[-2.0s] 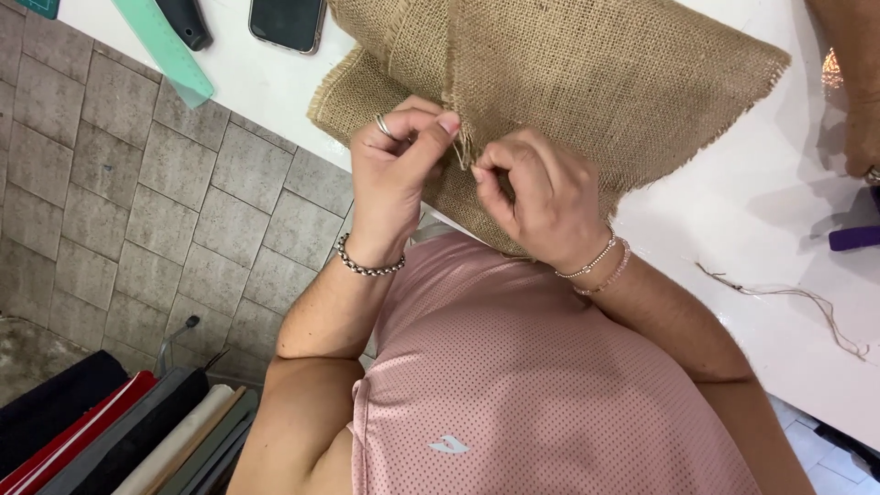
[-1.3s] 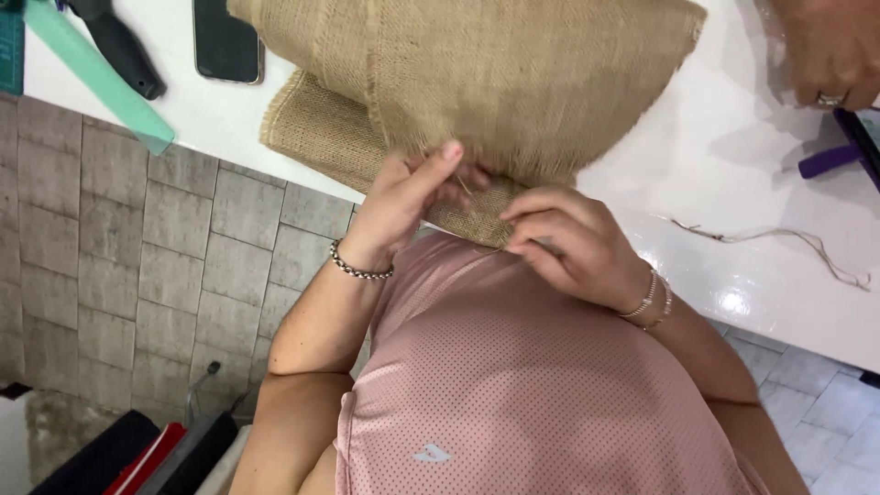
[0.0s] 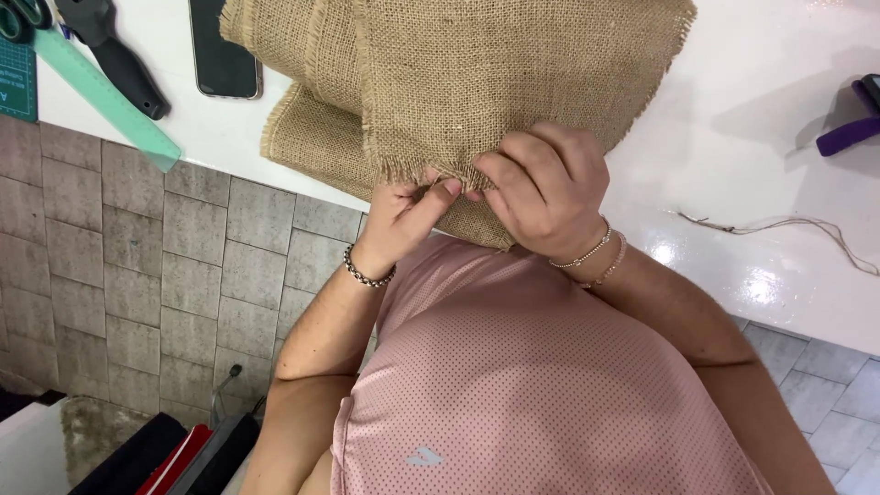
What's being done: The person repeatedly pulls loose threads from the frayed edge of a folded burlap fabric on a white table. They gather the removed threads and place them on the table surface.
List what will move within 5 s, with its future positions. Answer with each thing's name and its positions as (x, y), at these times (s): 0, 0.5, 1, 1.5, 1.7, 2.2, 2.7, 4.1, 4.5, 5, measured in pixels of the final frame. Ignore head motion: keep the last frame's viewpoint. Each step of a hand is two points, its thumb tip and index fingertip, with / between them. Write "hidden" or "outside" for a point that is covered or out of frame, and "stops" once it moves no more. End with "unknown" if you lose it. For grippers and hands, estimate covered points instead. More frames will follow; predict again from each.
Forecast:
folded burlap fabric: (467, 89) (460, 83) (462, 82) (459, 83) (459, 83) (458, 88) (455, 84) (447, 74) (447, 76) (424, 61)
jute thread: (454, 176) (480, 169) (481, 164) (482, 154) (472, 153) (477, 151) (477, 169) (533, 180) (604, 208) (720, 205)
left hand: (457, 189)/(461, 204) (481, 127)/(467, 123) (481, 116)/(456, 98) (474, 109)/(442, 95) (475, 100)/(440, 76) (487, 111)/(444, 76) (458, 98)/(419, 66) (495, 120)/(472, 112) (446, 66)/(433, 74) (449, 89)/(428, 132)
right hand: (495, 162)/(485, 161) (503, 155)/(490, 149) (497, 155)/(494, 153) (504, 154)/(507, 153) (489, 144)/(491, 139) (486, 138)/(487, 136) (502, 165)/(499, 174) (543, 184)/(548, 183) (642, 219)/(640, 224) (808, 214)/(816, 230)

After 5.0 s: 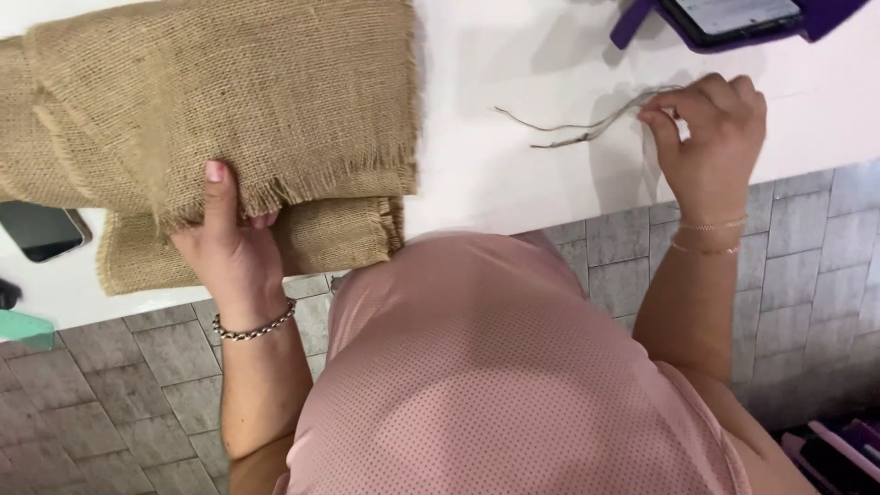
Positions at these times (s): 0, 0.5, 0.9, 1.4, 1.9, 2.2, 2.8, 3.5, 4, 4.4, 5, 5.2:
knotted double jute strand: (626, 109) (626, 109) (626, 109) (626, 109) (634, 123) (625, 119) (621, 90) stops
jute thread: (564, 127) (506, 127) (569, 62) (569, 62) (615, 48) (651, 70) (652, 66) (611, 70) stops
left hand: (222, 167)/(232, 213) (255, 184)/(190, 150) (273, 216)/(283, 236) (562, 242)/(564, 208) (565, 147)/(559, 147) (529, 159)/(528, 157) (526, 98)/(522, 101) (485, 221)/(481, 210) (421, 189)/(408, 171) (417, 175)/(413, 164) stops
right hand: (640, 98)/(654, 109) (556, 115)/(558, 114) (640, 98)/(630, 80) (709, 118)/(705, 111) (651, 91)/(661, 97) (729, 94)/(722, 100) (672, 136)/(727, 89) (497, 178)/(497, 139) (436, 142)/(441, 163) (435, 146)/(447, 169) (431, 149)/(448, 176) (430, 157)/(453, 179)

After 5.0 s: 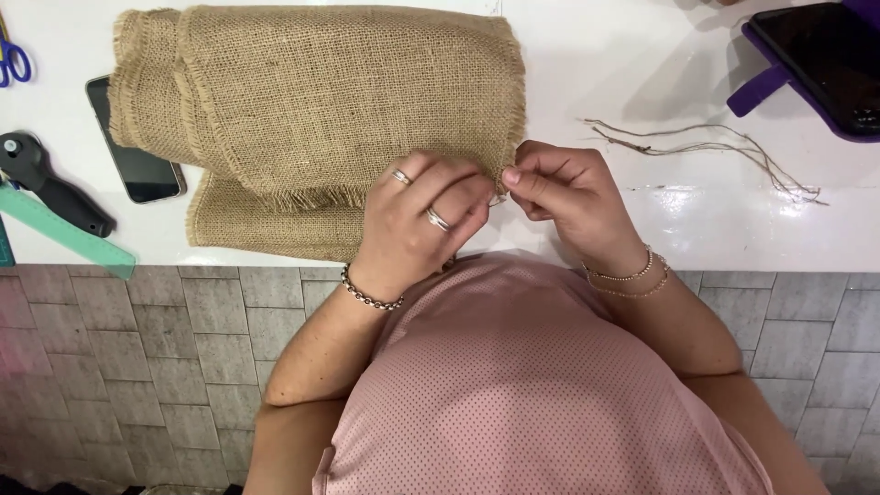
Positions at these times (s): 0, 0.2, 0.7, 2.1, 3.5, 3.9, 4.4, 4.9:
folded burlap fabric: (327, 124) (325, 123) (328, 124) (327, 127) (336, 124) (338, 125) (320, 125) (308, 124)
jute thread: hidden hidden (498, 214) (495, 233) (472, 200) (503, 185) (582, 181) (697, 166)
left hand: (495, 194)/(490, 185) (492, 191)/(491, 183) (493, 203)/(483, 186) (482, 203)/(486, 191) (459, 215)/(437, 166) (334, 168)/(345, 168) (268, 174)/(290, 170) (289, 163)/(304, 172)
right hand: (510, 172)/(519, 200) (506, 179)/(524, 203) (506, 179)/(527, 197) (501, 214)/(505, 206) (488, 207)/(483, 225) (529, 176)/(531, 206) (677, 174)/(676, 201) (800, 174)/(871, 164)

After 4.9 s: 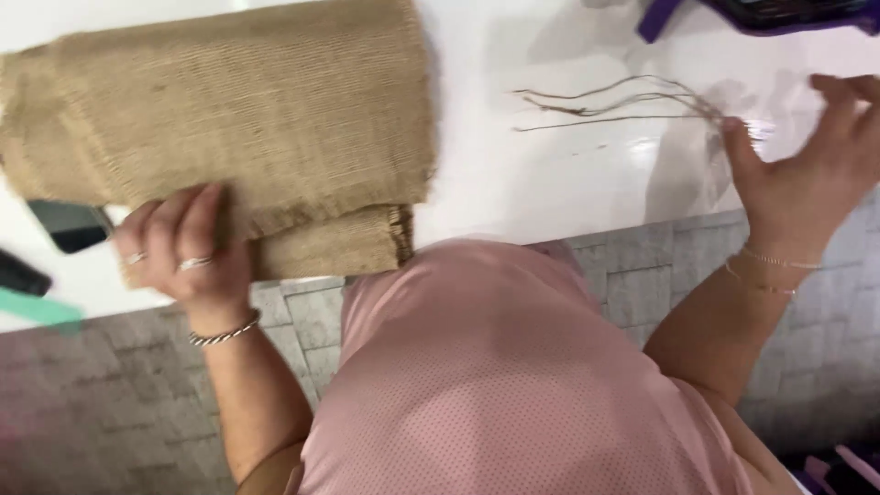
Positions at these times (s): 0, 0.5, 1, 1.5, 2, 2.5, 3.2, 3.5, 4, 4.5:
jute thread: hidden hidden hidden (442, 222) (430, 252) (455, 241) (439, 230) (436, 238) (426, 239) (435, 232)
left hand: (203, 181)/(220, 188) (242, 183)/(256, 193) (435, 222)/(417, 186) (428, 219)/(428, 202) (409, 223)/(428, 205) (420, 221)/(430, 223) (420, 217)/(420, 204) (420, 229)/(425, 213) (417, 227)/(418, 225) (412, 220)/(420, 216)
right hand: (730, 107)/(795, 86) (429, 148)/(433, 153) (445, 178)/(452, 195) (445, 184)/(455, 200) (434, 200)/(442, 212) (446, 215)/(449, 218) (432, 177)/(439, 205) (434, 176)/(440, 200) (425, 183)/(442, 211) (410, 206)/(412, 214)

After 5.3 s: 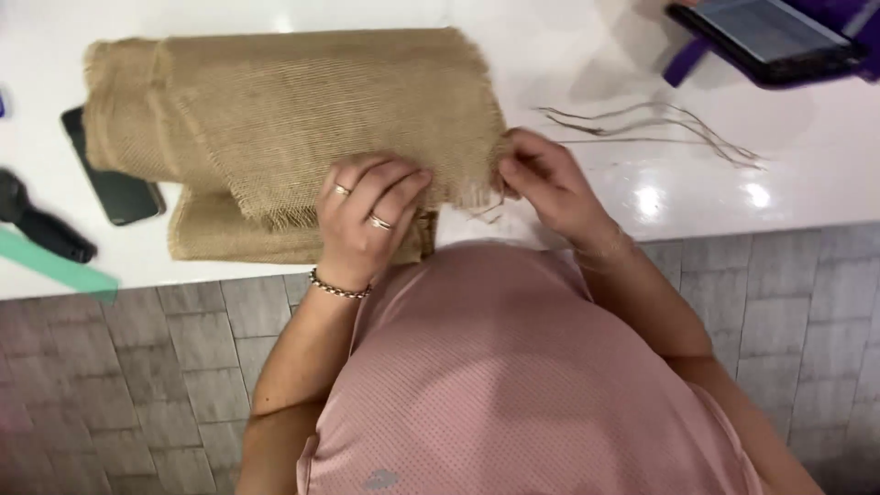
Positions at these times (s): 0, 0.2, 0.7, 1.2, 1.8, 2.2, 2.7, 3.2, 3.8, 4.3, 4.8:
jute thread: (485, 213) (485, 213) (460, 193) (506, 194) (602, 162) (616, 155) (640, 147) (598, 176) (539, 191) hidden hidden
left hand: (427, 178)/(429, 168) (424, 182)/(424, 181) (414, 187)/(418, 179) (362, 162)/(364, 165) (220, 146)/(230, 151) (320, 146)/(319, 139) (425, 162)/(432, 154) (536, 211)/(542, 198) (503, 227)/(511, 215) (329, 311)/(328, 289) (246, 352)/(233, 351)
right hand: (503, 162)/(499, 160) (468, 238)/(515, 175) (472, 199)/(471, 191) (526, 199)/(522, 203) (726, 155)/(713, 155) (635, 163)/(641, 141) (594, 173)/(595, 167) (587, 187)/(594, 158) (567, 174)/(580, 135) (468, 178)/(461, 175) (378, 263)/(372, 263)

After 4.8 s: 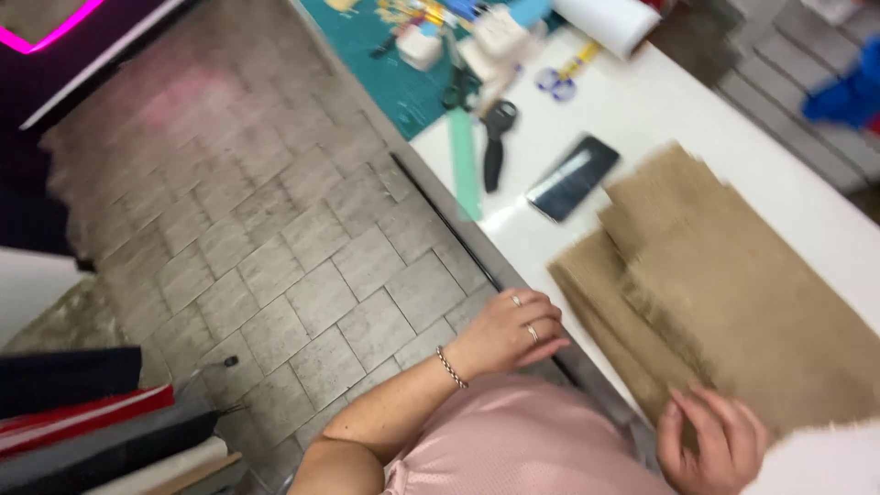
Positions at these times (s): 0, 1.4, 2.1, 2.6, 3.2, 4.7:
folded burlap fabric: (715, 309) (727, 292) (748, 296) (725, 288) (701, 283) (717, 294)
jute thread: hidden hidden (825, 462) (789, 459) (771, 411) (651, 308)
left hand: (572, 344)/(559, 332) (809, 431)/(840, 431) (826, 440)/(832, 439) (790, 425)/(799, 428) (738, 435)/(734, 432) (553, 253)/(556, 256)
right hand: (684, 402)/(678, 397) (826, 425)/(821, 429) (843, 424)/(830, 439) (808, 410)/(793, 415) (815, 404)/(802, 415) (850, 373)/(847, 359)

